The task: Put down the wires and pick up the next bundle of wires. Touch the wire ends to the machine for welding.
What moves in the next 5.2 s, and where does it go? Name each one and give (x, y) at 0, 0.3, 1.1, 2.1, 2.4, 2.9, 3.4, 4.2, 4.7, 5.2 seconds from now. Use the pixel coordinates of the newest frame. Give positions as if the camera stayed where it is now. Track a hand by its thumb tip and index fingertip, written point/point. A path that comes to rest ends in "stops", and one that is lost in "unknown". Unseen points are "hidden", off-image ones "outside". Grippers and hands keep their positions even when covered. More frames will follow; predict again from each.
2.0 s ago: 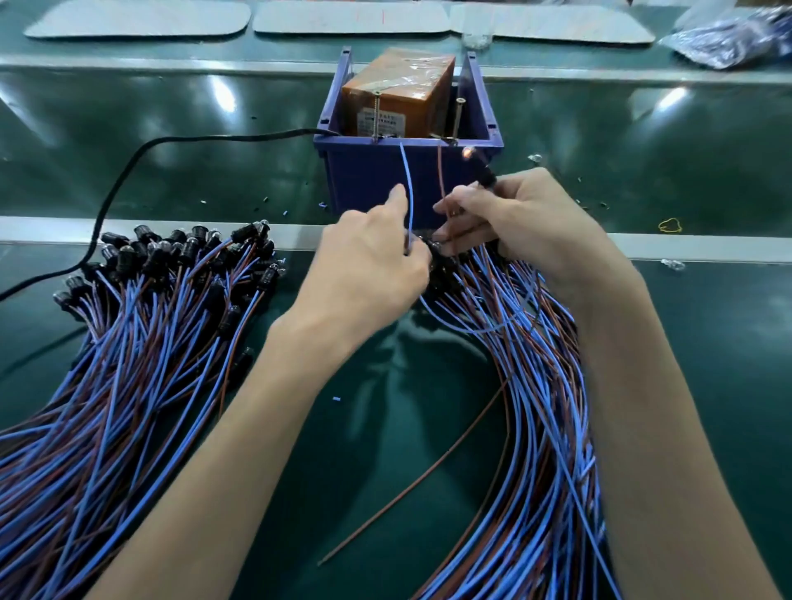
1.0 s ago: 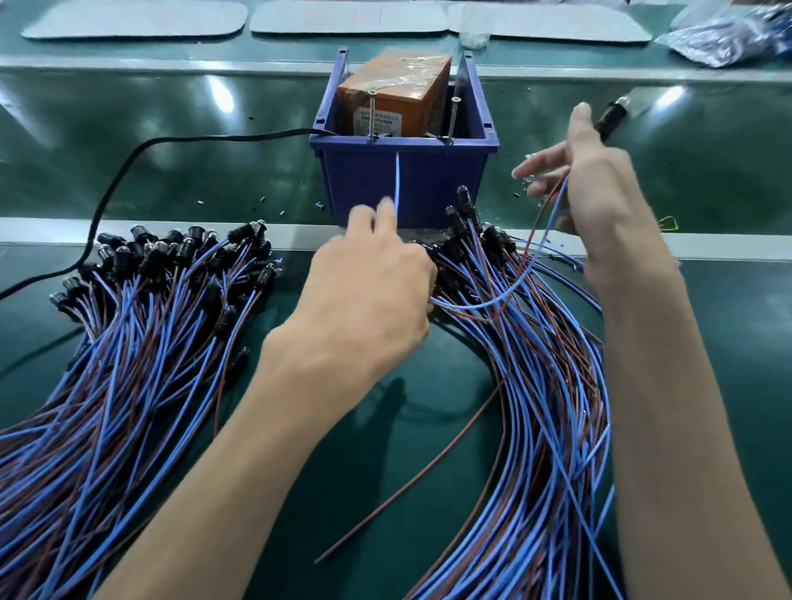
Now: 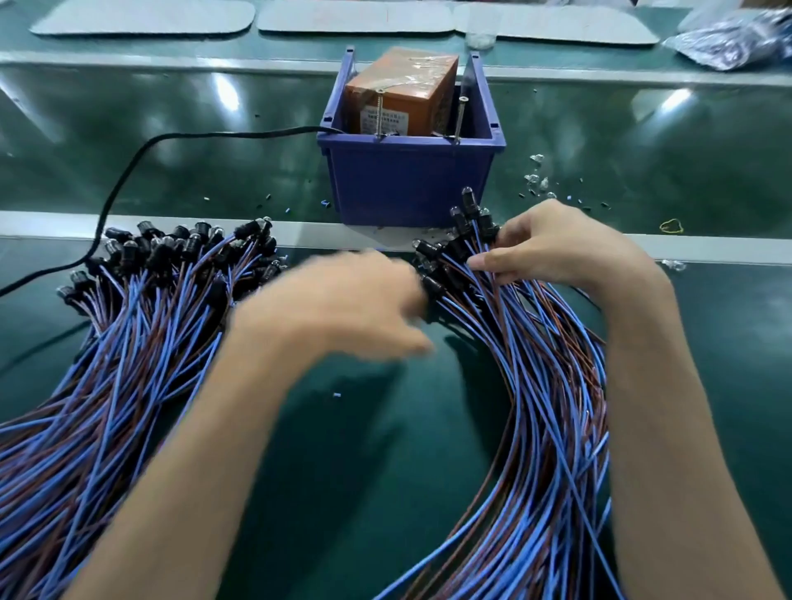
small bulb in black socket with blue and brown wires: hidden hidden (401, 308) (505, 247) (492, 310) (479, 304) (458, 271) (460, 286) (467, 297) (473, 300)
left hand: (436, 348)/(399, 326) (281, 289)/(242, 267) (440, 206)/(442, 202) (387, 165)/(422, 192) (466, 201)/(482, 240) (439, 197)/(447, 202) (350, 183)/(360, 145) (370, 184)/(386, 167) (392, 189)/(410, 174) (402, 193)/(419, 175)
right hand: (463, 258)/(499, 278) (460, 237)/(489, 270) (426, 234)/(420, 230) (593, 118)/(579, 134) (463, 163)/(467, 171) (466, 166)/(472, 174) (497, 173)/(482, 158) (482, 187)/(456, 187) (477, 186)/(455, 196) (492, 188)/(480, 202)

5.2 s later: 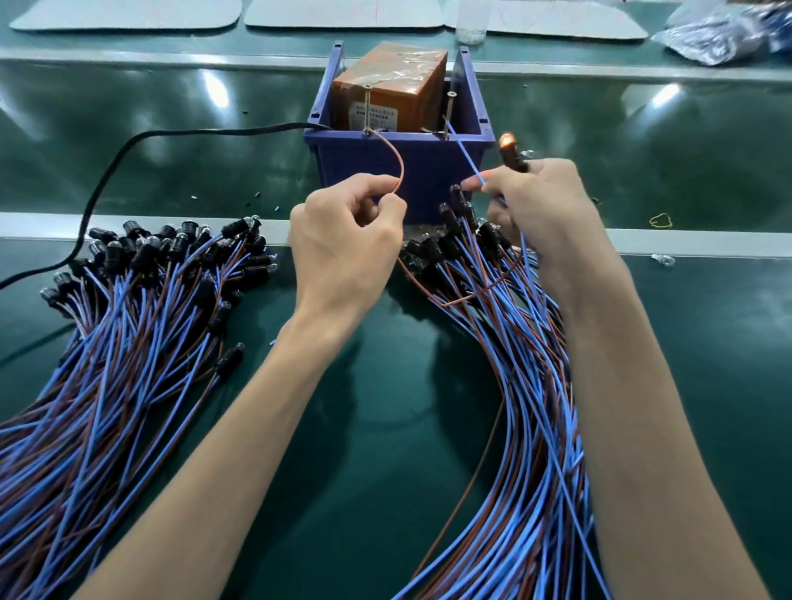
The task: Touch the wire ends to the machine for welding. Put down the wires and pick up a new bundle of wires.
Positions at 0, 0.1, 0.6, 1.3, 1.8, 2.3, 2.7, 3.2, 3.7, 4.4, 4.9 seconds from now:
small bulb in black socket with blue and brown wires: (464, 298) (464, 298) (466, 297) (477, 308) (487, 332) (489, 344) (518, 357) hidden hidden hidden hidden
small bulb in black socket with blue and brown wires: hidden hidden hidden hidden hidden hidden hidden hidden hidden (244, 275) (395, 218)
left hand: (391, 190)/(408, 172) (391, 189)/(407, 171) (388, 191)/(404, 171) (450, 221)/(415, 100) (417, 274)/(371, 298) (504, 427)/(435, 433) (548, 465)/(465, 472) (313, 269)/(262, 262) (268, 269)/(232, 254) (284, 218)/(276, 229) (454, 159)/(461, 193)
right hand: (482, 185)/(471, 198) (485, 188)/(473, 204) (487, 184)/(476, 198) (469, 135)/(454, 168) (524, 121)/(499, 179) (444, 229)/(452, 234) (444, 240)/(460, 243) (460, 280)/(476, 276) (457, 247)/(487, 266) (417, 206)/(427, 234) (460, 103)/(443, 145)

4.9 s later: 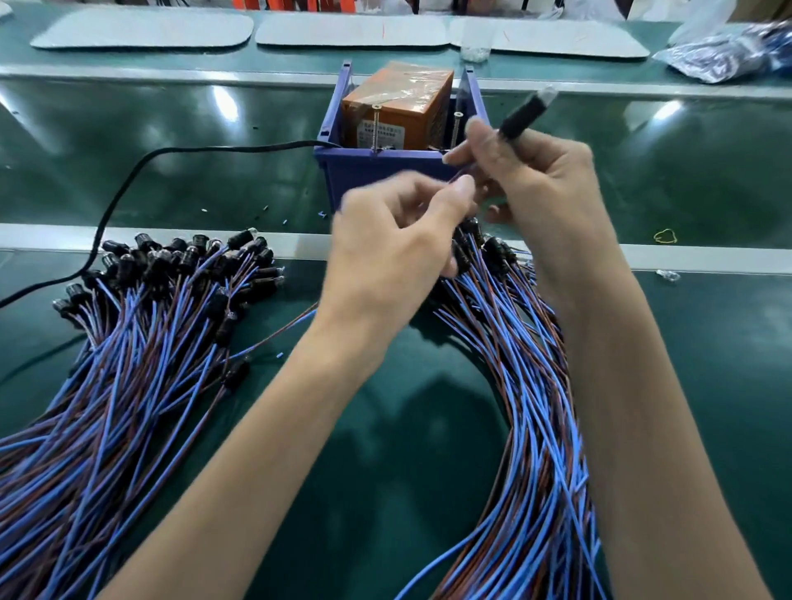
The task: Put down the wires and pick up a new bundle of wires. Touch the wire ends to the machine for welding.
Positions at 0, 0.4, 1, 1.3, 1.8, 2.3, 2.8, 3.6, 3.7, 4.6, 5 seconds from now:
small bulb in black socket with blue and brown wires: (402, 235) (473, 217) (497, 313) (491, 314) (480, 277) (477, 266) (476, 270) (477, 266) (479, 267) stops
left hand: (460, 178)/(467, 211) (366, 199)/(393, 191) (458, 221)/(477, 247) (450, 222)/(467, 241) (395, 186)/(372, 188) (364, 186)/(336, 162) (378, 195)/(367, 195) (377, 214)/(372, 185) (380, 215)/(375, 185) (391, 214)/(385, 184) (390, 215)/(382, 184)
right hand: (467, 125)/(450, 165) (578, 93)/(552, 142) (446, 204)/(458, 208) (439, 189)/(449, 196) (484, 185)/(474, 167) (489, 186)/(468, 173) (481, 188)/(463, 173) (486, 188)/(464, 173) (491, 187)/(466, 171) (496, 182)/(476, 181) (496, 180)/(484, 186)

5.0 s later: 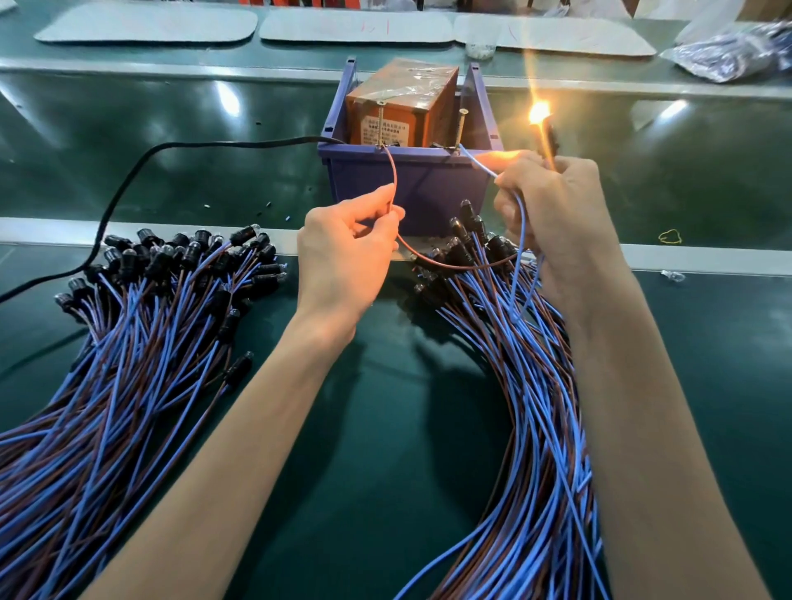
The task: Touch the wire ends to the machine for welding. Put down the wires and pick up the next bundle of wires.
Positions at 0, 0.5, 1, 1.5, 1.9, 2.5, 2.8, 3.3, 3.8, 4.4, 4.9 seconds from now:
small bulb in black socket with blue and brown wires: (489, 266) (487, 336) (463, 270) (507, 365) (521, 367) hidden hidden hidden hidden hidden hidden
small bulb in black socket with blue and brown wires: hidden hidden hidden hidden hidden (261, 351) (412, 264) (472, 230) (487, 313) (482, 266) (481, 282)
left hand: (394, 212)/(387, 181) (435, 194)/(411, 137) (354, 220)/(265, 99) (465, 383)/(405, 444) (405, 402)/(361, 379) (366, 215)/(347, 223) (434, 97)/(448, 130) (347, 190)/(378, 178) (458, 220)/(478, 234) (366, 199)/(376, 175) (367, 219)/(388, 174)
right hand: (502, 177)/(489, 183) (462, 171)/(438, 172) (566, 100)/(491, 181) (491, 202)/(481, 212) (478, 293)/(477, 300) (407, 259)/(401, 243) (427, 189)/(420, 210) (556, 104)/(534, 140) (448, 178)/(447, 189) (509, 172)/(503, 140) (494, 188)/(471, 181)

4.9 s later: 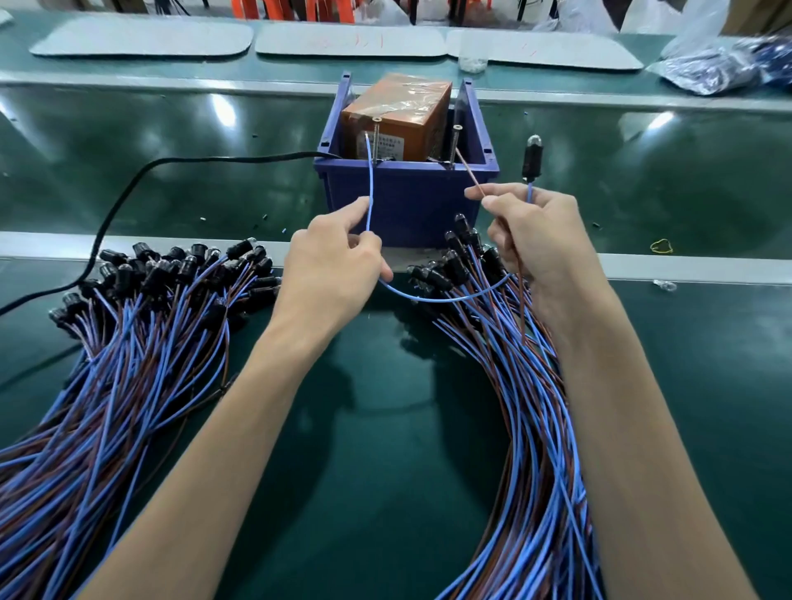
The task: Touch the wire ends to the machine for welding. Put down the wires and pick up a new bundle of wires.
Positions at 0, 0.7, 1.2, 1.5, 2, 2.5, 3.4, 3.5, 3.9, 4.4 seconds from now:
small bulb in black socket with blue and brown wires: (476, 294) (475, 300) (474, 301) (473, 302) (474, 304) (470, 328) (508, 353) (512, 361) (521, 386) hidden
left hand: (363, 233)/(383, 189) (378, 237)/(406, 199) (385, 234)/(407, 195) (384, 234)/(404, 196) (389, 237)/(406, 197) (437, 230)/(423, 205) (514, 496)/(458, 520) (518, 492)/(463, 511) (522, 505)/(485, 502) (264, 268)/(224, 261)
right hand: (488, 201)/(465, 196) (479, 201)/(456, 198) (476, 197)/(451, 194) (478, 199)/(452, 193) (480, 196)/(453, 193) (427, 212)/(406, 228) (450, 244)/(455, 252) (442, 261)/(451, 276) (453, 292)/(473, 298) (449, 271)/(486, 285)

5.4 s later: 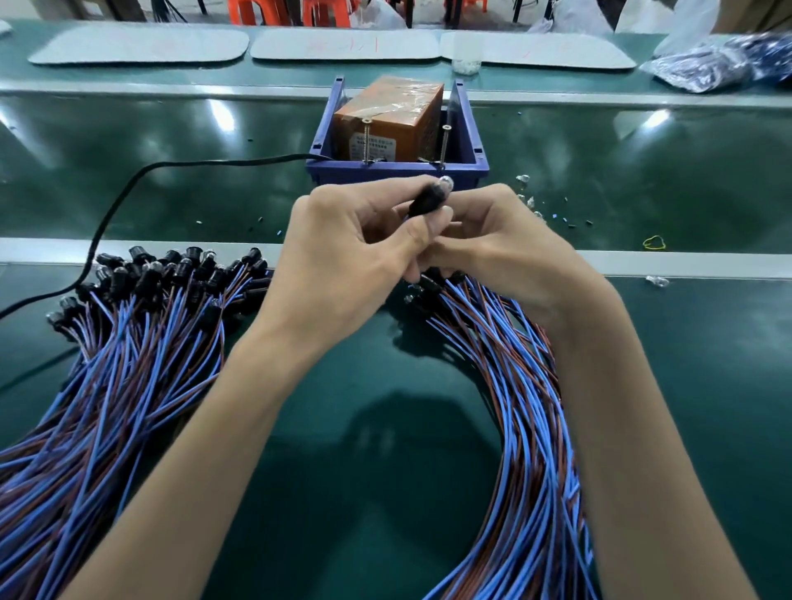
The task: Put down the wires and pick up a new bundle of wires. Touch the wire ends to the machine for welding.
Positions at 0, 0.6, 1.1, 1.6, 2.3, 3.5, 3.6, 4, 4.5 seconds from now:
small bulb in black socket with blue and brown wires: (359, 266) (381, 228) (439, 183) (466, 255) (470, 317) (471, 286) (471, 290) (472, 299) (472, 304)
left hand: (443, 210)/(453, 175) (387, 221)/(432, 225) (313, 179)/(351, 162) (378, 182)/(387, 173) (430, 224)/(443, 218) (357, 225)/(370, 199) (361, 225)/(381, 205) (373, 229)/(396, 213) (386, 229)/(403, 212)
right hand: (402, 257)/(400, 257) (476, 134)/(471, 149) (565, 143)/(556, 123) (529, 130)/(523, 132) (450, 175)/(454, 192) (480, 202)/(457, 196) (477, 199)/(454, 197) (472, 205)/(450, 208) (468, 207)/(443, 211)

